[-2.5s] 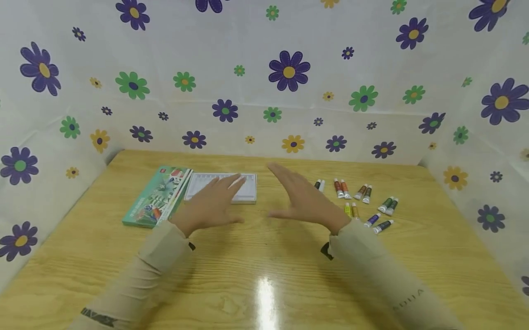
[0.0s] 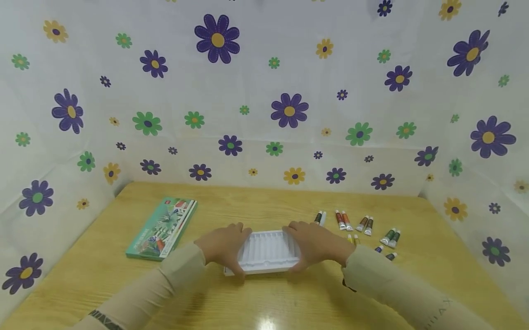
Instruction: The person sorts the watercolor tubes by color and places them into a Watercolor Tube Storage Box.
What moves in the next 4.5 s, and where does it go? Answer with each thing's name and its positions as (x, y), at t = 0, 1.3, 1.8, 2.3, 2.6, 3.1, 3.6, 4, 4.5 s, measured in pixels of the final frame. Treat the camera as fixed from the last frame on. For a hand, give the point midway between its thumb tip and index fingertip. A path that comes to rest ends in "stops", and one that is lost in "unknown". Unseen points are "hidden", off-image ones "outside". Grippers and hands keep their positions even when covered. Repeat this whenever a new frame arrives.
white plastic slotted tray: (267, 251) (279, 271) (276, 272) (277, 270) (277, 270) (281, 270) stops
left hand: (242, 247) (254, 266) (247, 266) (248, 263) (246, 262) stops
right hand: (277, 244) (288, 267) unknown

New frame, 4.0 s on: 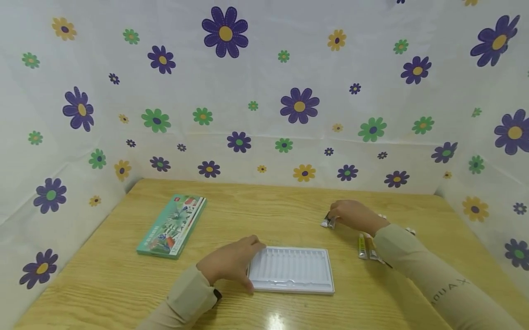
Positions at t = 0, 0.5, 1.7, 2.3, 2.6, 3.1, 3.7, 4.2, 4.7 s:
white paint tube: (333, 221) (334, 222) (340, 222) (341, 223) (340, 218) (309, 220) (265, 259) (258, 265) (256, 265)
right hand: (320, 218) (321, 220) (328, 222) (330, 222) (327, 217) (300, 216) (259, 250) (253, 257) (252, 256)

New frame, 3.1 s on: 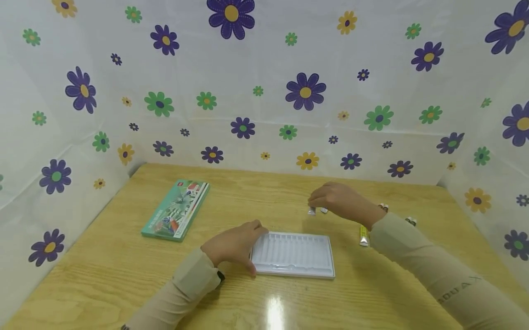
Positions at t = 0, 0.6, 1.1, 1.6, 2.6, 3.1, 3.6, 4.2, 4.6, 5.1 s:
white paint tube: (312, 208) (268, 245) (261, 250) stops
right hand: (303, 204) (261, 236) (256, 243) (254, 242) (254, 239) (255, 239) (254, 239) (272, 214) (308, 198) (314, 205)

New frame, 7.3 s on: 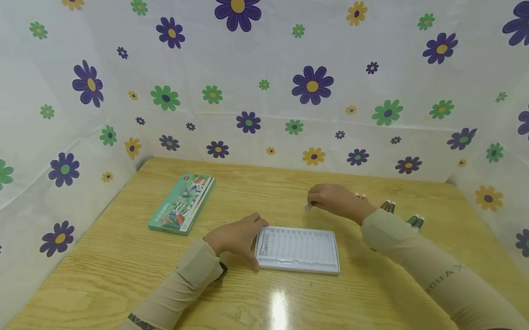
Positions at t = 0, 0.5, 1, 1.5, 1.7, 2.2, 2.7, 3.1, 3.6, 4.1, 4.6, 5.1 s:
black paint tube: (312, 204) (274, 233) (266, 242) (267, 243) stops
right hand: (300, 203) (266, 229) (261, 239) (261, 240) (261, 240) (260, 241) (260, 236) stops

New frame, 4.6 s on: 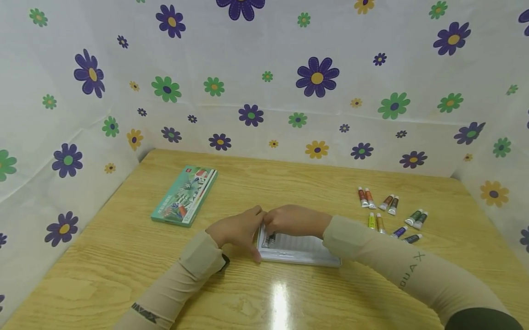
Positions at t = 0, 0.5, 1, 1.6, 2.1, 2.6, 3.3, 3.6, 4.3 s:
left hand: (259, 235) (259, 235) (258, 235) (259, 234) (260, 234) (264, 223) (263, 216) stops
right hand: (264, 230) (264, 230) (273, 211) (329, 187) (349, 187) stops

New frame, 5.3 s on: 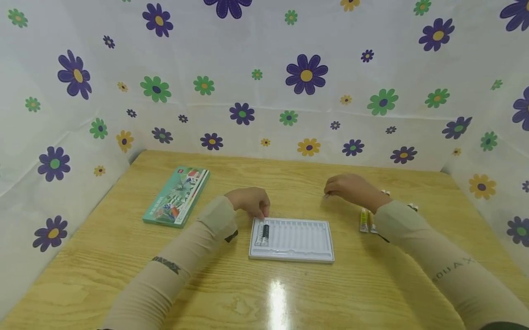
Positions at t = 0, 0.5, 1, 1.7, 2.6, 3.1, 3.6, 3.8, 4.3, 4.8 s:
red paint tube: (328, 193) (282, 220) (269, 233) stops
right hand: (313, 194) (274, 217) (262, 228) (263, 224) (262, 225) (263, 225) (264, 225) (264, 225) (263, 225) (270, 217)

